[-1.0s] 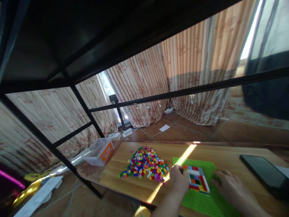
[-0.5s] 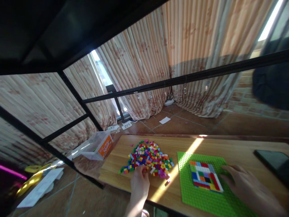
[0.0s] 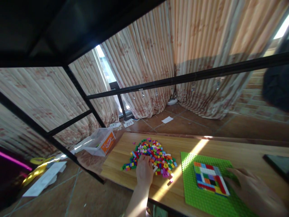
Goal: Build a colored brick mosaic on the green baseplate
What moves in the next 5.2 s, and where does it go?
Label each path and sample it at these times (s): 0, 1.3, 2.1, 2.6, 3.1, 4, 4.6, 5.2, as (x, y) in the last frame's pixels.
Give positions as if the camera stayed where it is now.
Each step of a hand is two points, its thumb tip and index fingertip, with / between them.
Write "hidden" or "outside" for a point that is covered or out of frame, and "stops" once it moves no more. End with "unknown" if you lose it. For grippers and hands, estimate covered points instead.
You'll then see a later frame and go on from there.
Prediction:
long red brick: hidden hidden (145, 156) (187, 162) (216, 167) (209, 172) stops
long light blue brick: hidden hidden (150, 155) (179, 165) (185, 172) (194, 184) (197, 187) (197, 187)
left hand: (149, 162)/(152, 159) (133, 157)/(134, 152) (147, 156)/(148, 150) (180, 166)/(176, 159) unknown
right hand: (227, 178)/(226, 171) (227, 179)/(226, 174) (226, 168)/(224, 165) (186, 168)/(181, 166) (222, 170)/(217, 170) (211, 172)/(207, 174) (210, 173)/(208, 176) (210, 167)/(211, 161)

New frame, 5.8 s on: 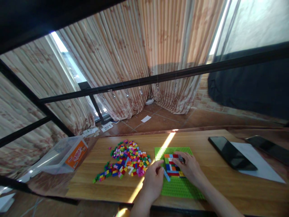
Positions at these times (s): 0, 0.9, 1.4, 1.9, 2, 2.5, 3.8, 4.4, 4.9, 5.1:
long light blue brick: (166, 175) (163, 164) (167, 167) (172, 171) stops
left hand: (162, 169)/(164, 161) (165, 166)/(162, 158) (162, 166)/(164, 164) (168, 170)/(169, 165) (168, 171)/(169, 165) (168, 171)/(170, 164) (162, 169)/(164, 165) (162, 165)/(164, 163) (166, 165)/(167, 163) (167, 164)/(168, 163)
right hand: (174, 157)/(174, 153) (179, 159)/(175, 162) (177, 164)/(175, 167) (176, 163)/(173, 165) (177, 162)/(175, 163) (178, 159)/(177, 156) (183, 155)/(181, 154) stops

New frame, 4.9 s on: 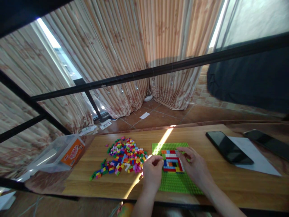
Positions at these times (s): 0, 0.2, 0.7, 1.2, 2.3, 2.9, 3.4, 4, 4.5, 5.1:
orange brick: hidden hidden hidden hidden hidden hidden hidden (160, 165) (160, 163) (169, 161)
left hand: (162, 161)/(163, 160) (164, 160)/(165, 159) (163, 162)/(165, 160) (161, 160)/(162, 155) (162, 160)/(163, 157) (125, 163)/(125, 156) (123, 160)/(125, 160) (160, 163)/(162, 164) (158, 163)/(160, 160) (167, 162)/(168, 161)
right hand: (179, 152)/(176, 151) (180, 153)/(177, 151) (179, 155)/(175, 153) (172, 157)/(171, 151) (169, 158)/(172, 147) (176, 153)/(179, 147) (176, 152)/(180, 144) (178, 151)/(179, 146) (180, 153)/(178, 150) (175, 162)/(171, 161)

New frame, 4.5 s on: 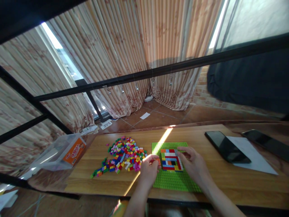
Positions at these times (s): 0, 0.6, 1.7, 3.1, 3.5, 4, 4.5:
orange brick: (159, 162) (168, 160) (174, 163) stops
left hand: (158, 162)/(159, 158) (166, 160)/(167, 159) (171, 167)/(174, 165) (165, 165)/(168, 165) (127, 166)/(129, 163) (125, 168)/(126, 169) (156, 164)/(160, 166)
right hand: (179, 152)/(177, 150) (173, 161)/(170, 159) (181, 158)/(179, 150) (180, 159)/(180, 151) (181, 156)/(181, 150) (178, 154)/(179, 149) (180, 154)/(179, 149)

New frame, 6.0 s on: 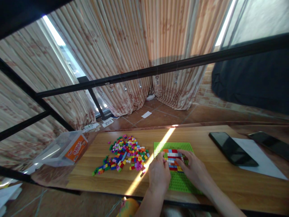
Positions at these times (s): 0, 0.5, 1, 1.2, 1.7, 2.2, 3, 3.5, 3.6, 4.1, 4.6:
light blue brick: hidden hidden hidden hidden hidden hidden hidden (124, 149) (133, 150) (167, 164) (173, 163)
left hand: (165, 163)/(165, 154) (164, 163)/(165, 153) (160, 160)/(160, 154) (165, 164)/(168, 158) (168, 165)/(171, 167) (140, 159)/(143, 160) (124, 157)/(125, 153) (126, 151)/(127, 150) (134, 153)/(135, 151) (165, 166)/(169, 163) (169, 162)/(171, 165)
right hand: (179, 158)/(177, 152) (177, 159)/(178, 150) (177, 159)/(178, 150) (178, 158)/(177, 150) (177, 158)/(177, 152) (178, 158)/(179, 153) (177, 157)/(176, 153) (187, 150)/(185, 147) (187, 150)/(186, 146) (183, 154)/(180, 151) (174, 165)/(169, 164)

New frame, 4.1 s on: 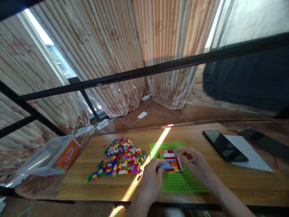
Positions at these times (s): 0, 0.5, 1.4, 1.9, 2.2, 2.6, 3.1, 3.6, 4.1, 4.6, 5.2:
light blue brick: (163, 165) (170, 164) (165, 162) (153, 174) hidden hidden hidden hidden hidden hidden hidden
small pale brick: hidden hidden hidden hidden hidden hidden (123, 168) (164, 167) (168, 165) (171, 163) (171, 164)
left hand: (162, 168)/(166, 164) (165, 163)/(168, 166) (158, 162)/(161, 163) (149, 166)/(152, 163) (121, 166)/(125, 164) (115, 167)/(117, 163) (123, 169)/(123, 170) (163, 168)/(163, 171) (168, 166)/(170, 167) (175, 167)/(172, 165) (169, 168)/(172, 165)
right hand: (179, 154)/(176, 151) (171, 166)/(166, 165) (169, 165)/(167, 163) (154, 178)/(153, 176) (155, 178)/(153, 177) (157, 175)/(154, 174) (174, 160)/(171, 159) (185, 152)/(182, 151) (184, 154)/(180, 154) (183, 156)/(180, 156) (176, 160)/(176, 150)

